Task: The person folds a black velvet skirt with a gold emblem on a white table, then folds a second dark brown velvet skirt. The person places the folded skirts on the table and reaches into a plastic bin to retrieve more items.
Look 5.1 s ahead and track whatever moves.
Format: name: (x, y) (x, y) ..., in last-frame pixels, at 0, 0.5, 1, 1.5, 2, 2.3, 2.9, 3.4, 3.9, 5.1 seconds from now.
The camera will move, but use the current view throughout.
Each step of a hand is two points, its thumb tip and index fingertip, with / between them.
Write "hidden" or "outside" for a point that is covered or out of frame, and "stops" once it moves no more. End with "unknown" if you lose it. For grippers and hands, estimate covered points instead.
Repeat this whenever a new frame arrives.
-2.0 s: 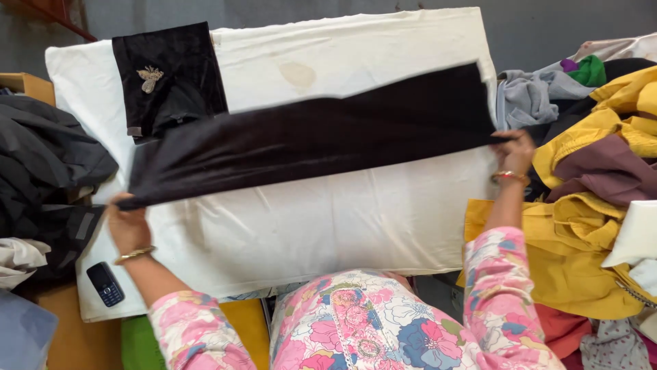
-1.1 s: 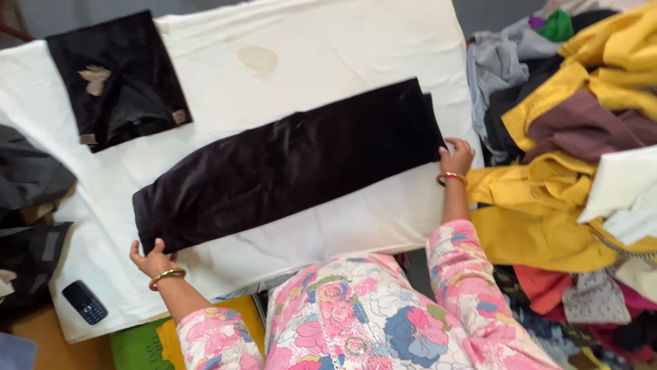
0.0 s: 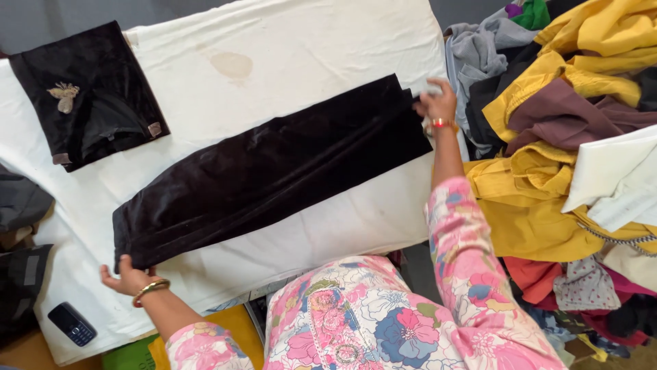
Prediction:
plain black velvet skirt: (275, 173) (277, 148) (273, 175) (282, 167) (298, 183) (282, 138) (295, 167) (305, 184) (299, 186) (272, 204)
left hand: (126, 257)/(101, 264) (107, 239)/(100, 238) (127, 258)/(113, 258) (106, 249)/(110, 250) (55, 235)/(53, 238) (52, 226)/(32, 213) (164, 238)/(143, 242) (183, 258)/(159, 259) (243, 204)/(250, 197) (175, 271)/(174, 280)
right hand: (421, 94)/(427, 82) (426, 53)/(421, 48) (423, 142)/(429, 136) (435, 124)/(436, 128) (509, 79)/(512, 86) (517, 75)/(526, 87) (442, 136)/(448, 136) (445, 160)/(452, 158) (408, 146)/(416, 136) (343, 195)/(340, 188)

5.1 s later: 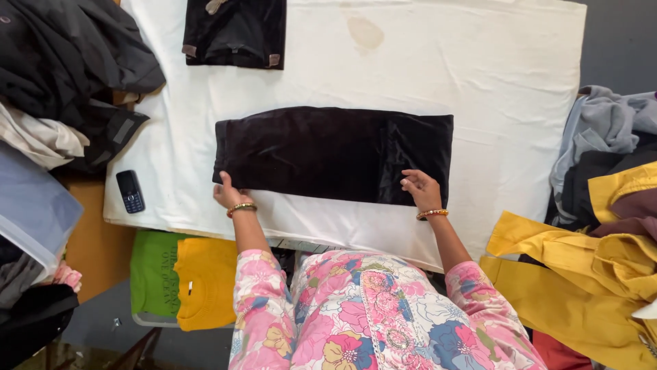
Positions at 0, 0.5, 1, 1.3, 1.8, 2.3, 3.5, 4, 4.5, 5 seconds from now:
plain black velvet skirt: (334, 156) (375, 151) (384, 148) (394, 151) (401, 152) (403, 151) (390, 151) (372, 163) (370, 171) (375, 142)
left hand: (221, 172)/(214, 180) (341, 151)/(334, 133) (393, 198)/(398, 180) (390, 186)/(390, 164) (389, 185)/(392, 157) (401, 162)/(404, 134) (347, 171)/(336, 155) (347, 202)/(330, 195) (369, 211)/(361, 204) (329, 139)/(332, 118)
right hand: (402, 181)/(402, 173) (410, 177)/(409, 170) (403, 159)/(409, 154) (429, 159)/(435, 156) (446, 164)/(459, 154) (422, 152)/(435, 127) (433, 155)/(446, 145) (421, 191)/(444, 179) (411, 190)/(414, 183) (422, 138)/(410, 126)

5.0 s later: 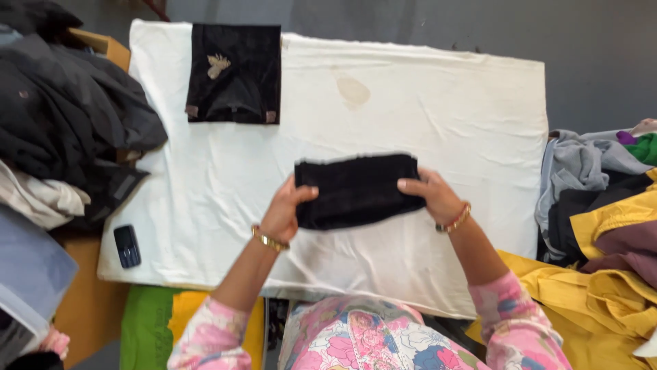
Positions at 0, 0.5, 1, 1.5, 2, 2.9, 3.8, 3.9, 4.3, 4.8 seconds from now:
plain black velvet skirt: (357, 191) (328, 75) (329, 77) (329, 80) (331, 79) (335, 83) (334, 71) (334, 75) (318, 85) (318, 85)
left hand: (314, 191)/(316, 170) (296, 103)/(285, 84) (330, 124)/(346, 99) (332, 124)/(340, 107) (342, 132)/(348, 113) (295, 36)/(292, 20) (334, 97)/(332, 73) (325, 124)/(320, 100) (301, 217)/(295, 194) (162, 307)/(149, 283)
right hand: (400, 185)/(390, 173) (351, 119)/(359, 117) (362, 108)/(373, 93) (388, 64)/(384, 64) (380, 44)/(385, 38) (387, 42)/(385, 37) (336, 104)/(342, 81) (340, 138)/(348, 115) (351, 222)/(352, 197) (364, 230)/(358, 205)

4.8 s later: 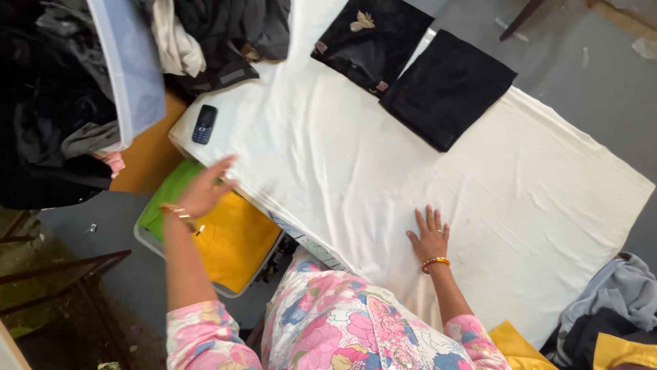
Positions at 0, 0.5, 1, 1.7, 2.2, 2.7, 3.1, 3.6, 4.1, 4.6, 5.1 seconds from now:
dark grey-brown velvet skirt: (87, 98) (87, 98) (87, 98) (156, 108) (291, 177) (322, 190) (265, 221) (262, 224) (286, 165) (321, 144) (441, 149)
clear plastic bin: (92, 72) (92, 72) (92, 72) (92, 72) (92, 72) (139, 128) (144, 137) (158, 150) (168, 104) (200, 64) (175, 87)
bunch of black velvet clothes: (43, 123) (43, 123) (43, 123) (43, 123) (43, 123) (134, 205) (136, 221) (186, 227) (204, 166) (180, 106) (198, 110)
left hand: (234, 181)/(232, 156) (24, 136)/outside (22, 28)/outside (242, 100)/(237, 88) (378, 204)/(379, 188) (179, 162)/(149, 150) (201, 160)/(176, 155) (187, 236)/(159, 247) (156, 174)/(134, 174) (223, 48)/(204, 26) (198, 78)/(171, 42)
right hand: (407, 231)/(417, 208) (403, 236)/(417, 212) (403, 235)/(418, 210) (372, 227)/(388, 200) (347, 193)/(348, 179) (340, 189)/(333, 180) (257, 229)/(254, 204) (271, 195)/(268, 176) (302, 110)/(310, 97) (352, 123)/(365, 126) (621, 156)/(599, 136)

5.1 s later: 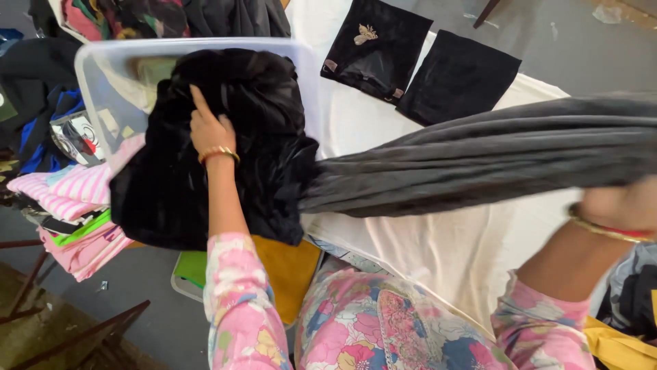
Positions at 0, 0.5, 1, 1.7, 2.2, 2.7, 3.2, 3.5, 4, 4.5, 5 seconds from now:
dark grey-brown velvet skirt: (483, 159) (524, 171) (452, 230) (452, 230) (452, 230) (457, 199) stops
clear plastic bin: (195, 128) (232, 131) (235, 150) (162, 199) (171, 193) (148, 155) (157, 181) (157, 181) (182, 196) (44, 212) (71, 156)
bunch of black velvet clothes: (226, 149) (272, 157) (271, 176) (188, 230) (201, 224) (204, 177) (208, 190) (196, 229) (184, 229) (20, 236) (60, 167)
left hand: (218, 116)/(190, 85) (191, 137)/(175, 121) (195, 208)/(159, 192) (79, 244)/(34, 207) (72, 212)/(33, 192) (57, 184)/(25, 173) (208, 222)/(160, 220) (185, 286)/(161, 284) (109, 273)/(79, 278) unknown
right hand: outside/(642, 131) (592, 175)/(593, 176) (385, 172)/(391, 137) (300, 210)/(300, 177) (324, 266)/(329, 234) (470, 212)/(487, 194) (368, 230)/(356, 200) (334, 206)/(334, 187) (287, 209)/(292, 179) (189, 239)/(181, 196) (283, 266)/(271, 249)

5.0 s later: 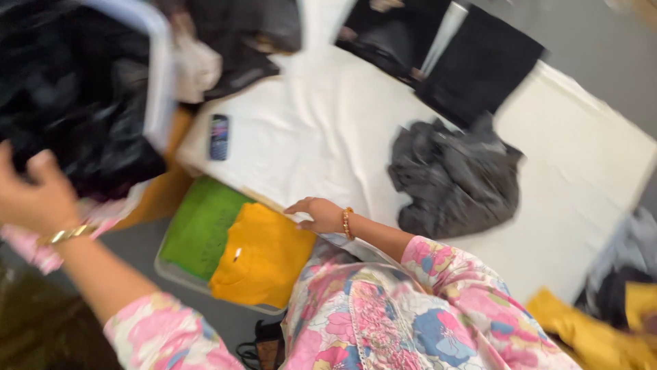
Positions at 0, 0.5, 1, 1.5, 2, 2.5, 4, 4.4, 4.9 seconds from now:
dark grey-brown velvet skirt: (455, 178) (452, 186) (437, 181) (444, 172) (437, 170) (445, 176) (478, 185) (471, 196) (323, 185)
clear plastic bin: (82, 92) (325, 102) stops
bunch of black velvet clothes: (72, 103) (470, 157) stops
left hand: (50, 167)/(27, 163) (353, 146)/(355, 136) (454, 188)/(450, 178) (425, 232)/(436, 216) (432, 185)/(434, 175) (433, 209)/(435, 204) (405, 211)/(409, 209) (360, 222)/(353, 210) (100, 144)/(105, 138)
right hand: (298, 227)/(286, 209) (457, 229)/(490, 211) (473, 230)/(495, 217) (491, 194)/(483, 178) (466, 195)/(460, 191) (446, 208)/(454, 194) (422, 220)/(421, 189) (407, 253)/(393, 222) (438, 225)/(437, 201)

